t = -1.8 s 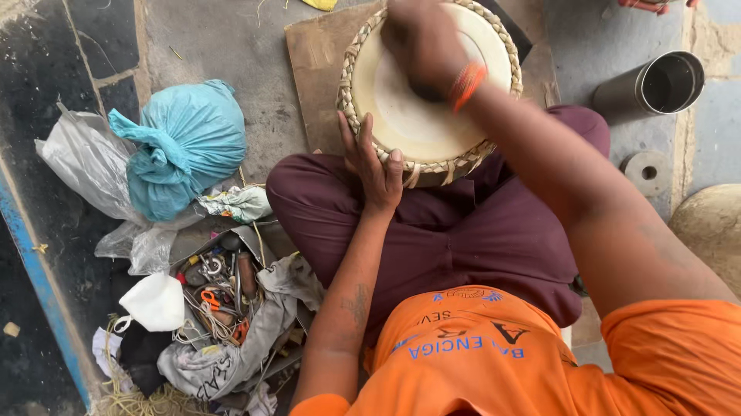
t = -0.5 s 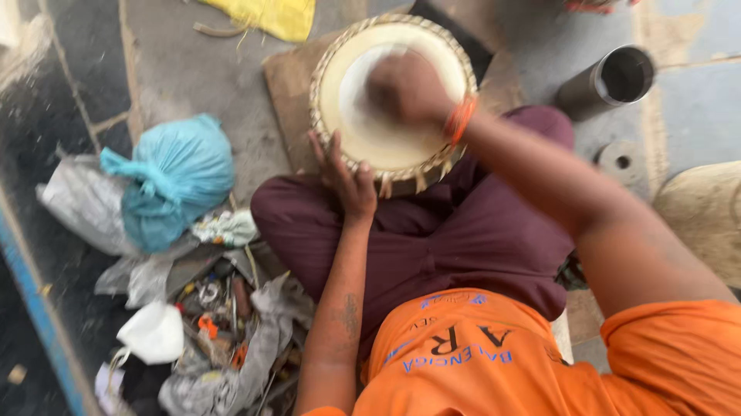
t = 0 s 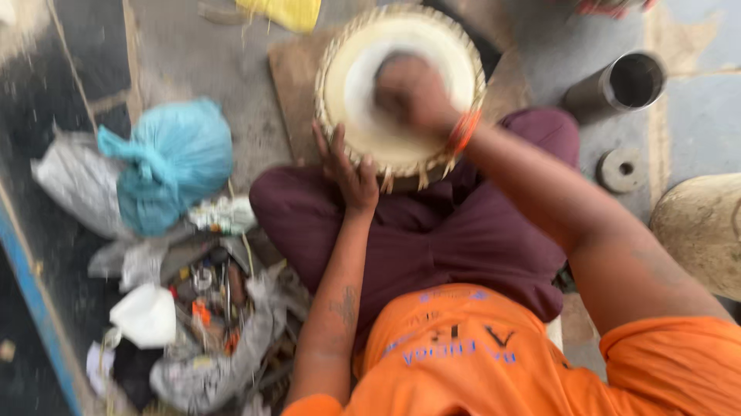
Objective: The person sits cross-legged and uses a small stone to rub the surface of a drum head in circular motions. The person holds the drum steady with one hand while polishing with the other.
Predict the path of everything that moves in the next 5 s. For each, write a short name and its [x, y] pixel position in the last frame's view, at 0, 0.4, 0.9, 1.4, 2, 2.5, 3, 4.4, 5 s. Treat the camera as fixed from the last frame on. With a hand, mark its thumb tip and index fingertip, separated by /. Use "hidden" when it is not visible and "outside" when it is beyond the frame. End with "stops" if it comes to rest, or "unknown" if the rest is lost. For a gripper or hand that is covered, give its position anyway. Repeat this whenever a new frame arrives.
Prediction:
small tabla drum with cream head and braided rim: [401, 96] [403, 91] [405, 96] [398, 96] [401, 97] [394, 93] [378, 90] [358, 101] [353, 97]
small dark polishing stone: [391, 92] [390, 76] [403, 22] [361, 87] [353, 25] [370, 59] [342, 74] [315, 38] [328, 61]
left hand: [363, 156]/[338, 123] [365, 155]/[340, 123] [366, 155]/[342, 122] [366, 158]/[341, 124] [362, 161]/[337, 127] [360, 152]/[333, 119] [370, 102]/[346, 81] [342, 33]/[338, 30] [333, 35]/[328, 34]
right hand: [379, 91]/[397, 89] [374, 78]/[388, 78] [378, 46]/[385, 44] [369, 81]/[368, 73] [336, 55]/[344, 48] [365, 66]/[368, 61] [352, 70]/[358, 52] [411, 89]/[410, 55] [413, 84]/[406, 56]

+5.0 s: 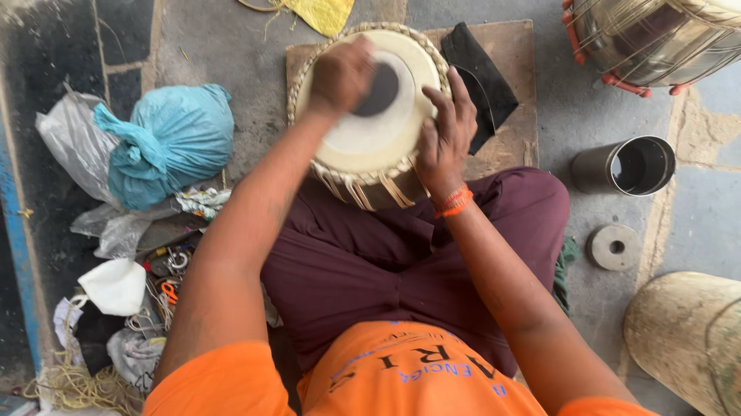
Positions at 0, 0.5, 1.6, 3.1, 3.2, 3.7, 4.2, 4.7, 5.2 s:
small dark polishing stone: [354, 67] [361, 60] [415, 90] [391, 24] [412, 45] [405, 30] [432, 59] [405, 32] [429, 70]
left hand: [365, 43]/[360, 39] [375, 49]/[368, 39] [420, 50]/[414, 54] [425, 32]/[423, 21] [427, 34]/[425, 23] [422, 14]/[417, 12] [432, 26]/[427, 25] [433, 33]/[431, 25] [448, 43]/[438, 39]
right hand: [429, 118]/[429, 87] [432, 117]/[432, 85] [442, 119]/[451, 81] [441, 121]/[458, 72] [443, 120]/[459, 71] [444, 124]/[461, 74] [454, 129]/[466, 82] [449, 124]/[464, 75] [446, 122]/[459, 77]

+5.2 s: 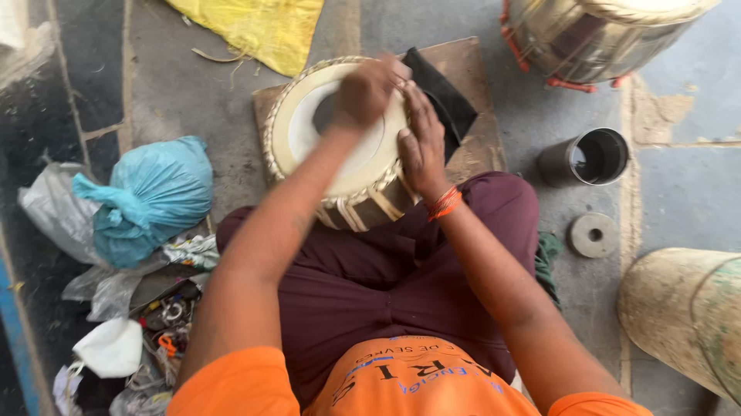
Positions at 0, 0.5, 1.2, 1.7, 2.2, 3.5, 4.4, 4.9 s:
small dark polishing stone: [380, 83] [357, 44] [330, 68] [354, 116] [315, 90] [320, 68] [395, 77] [380, 48]
left hand: [392, 57]/[383, 53] [389, 42]/[385, 32] [353, 53]/[348, 54] [353, 80]/[350, 79] [342, 76]/[336, 72] [357, 63]/[350, 63] [392, 46]/[381, 52] [405, 49]/[406, 53]
right hand: [403, 129]/[408, 86] [403, 132]/[409, 85] [401, 137]/[408, 87] [402, 135]/[408, 90] [405, 139]/[409, 94] [405, 137]/[412, 89] [415, 146]/[423, 103] [424, 155]/[433, 111]

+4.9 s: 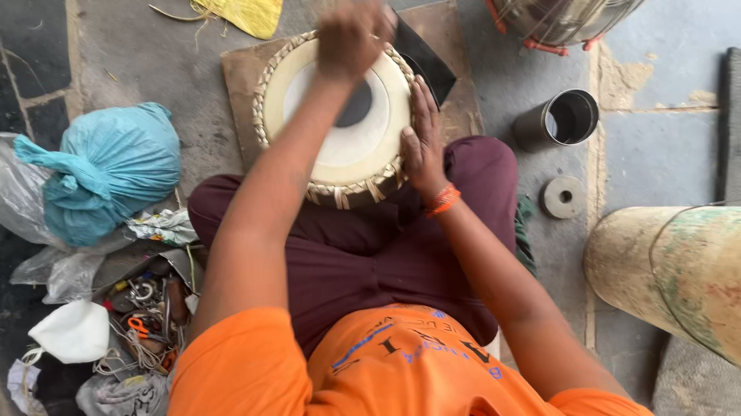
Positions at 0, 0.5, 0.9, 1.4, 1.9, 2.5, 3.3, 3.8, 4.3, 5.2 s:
small tabla drum with cream head and braided rim: [337, 117] [346, 118] [352, 122] [361, 119] [369, 107] [377, 111] [367, 110] [379, 101] [368, 102] [367, 107]
small dark polishing stone: [364, 30] [390, 103] [387, 109] [357, 83] [386, 43] [425, 41] [374, 73] [404, 47] stops
left hand: [389, 31]/[390, 35] [380, 68]/[377, 67] [392, 121]/[370, 83] [323, 149]/[274, 119] [331, 130]/[288, 96] [333, 130]/[295, 91] [333, 127]/[293, 92] [332, 127]/[296, 90] [326, 126]/[291, 90] [323, 130]/[291, 92]
right hand: [412, 136]/[420, 92] [412, 127]/[423, 85] [381, 130]/[384, 112] [354, 62]/[364, 58] [372, 48]/[384, 49] [391, 41]/[406, 50] [382, 51]/[397, 53] [389, 33]/[401, 42] [374, 51]/[392, 59] [388, 52]/[400, 57]

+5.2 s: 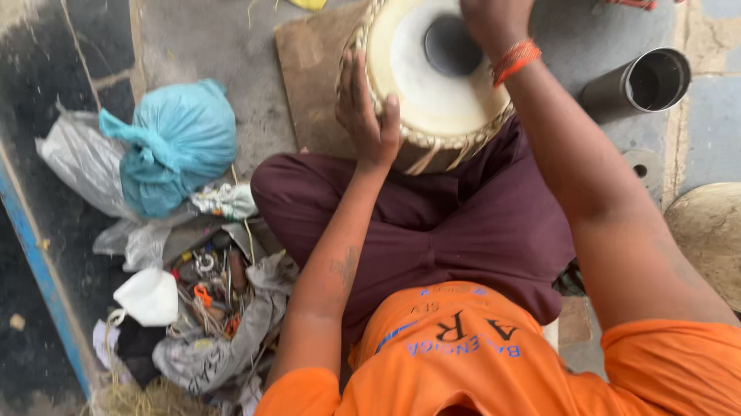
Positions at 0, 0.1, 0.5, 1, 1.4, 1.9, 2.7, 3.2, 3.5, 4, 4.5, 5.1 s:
small dark polishing stone: [461, 9] [461, 10] [428, 42] [448, 21] [435, 38] [422, 56] [402, 81] outside outside [400, 17] stops
right hand: [448, 14]/[460, 18] [447, 15]/[459, 17] [442, 20]/[450, 21] [429, 21]/[439, 21] [441, 4]/[457, 15] [444, 17]/[453, 23] [431, 21]/[437, 22] outside outside/[433, 2] [408, 4]/[417, 11] [398, 4]/[406, 10] [400, 2]/[407, 5]

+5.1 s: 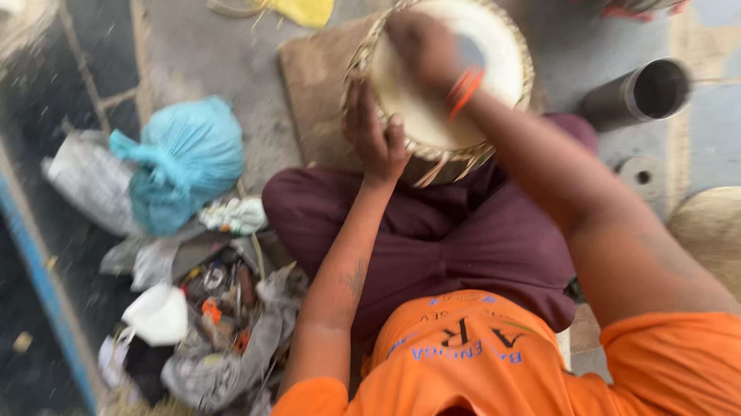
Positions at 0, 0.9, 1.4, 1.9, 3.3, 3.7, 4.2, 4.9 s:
small dark polishing stone: [403, 35] [406, 23] [414, 20] [421, 17] [429, 58] [402, 107] [451, 6] hidden
right hand: [399, 22]/[405, 24] [402, 34]/[407, 36] [405, 48]/[402, 45] [410, 35]/[413, 32] [417, 61]/[430, 62] [435, 33]/[447, 39] [417, 2]/[425, 12] [401, 20]/[411, 15]

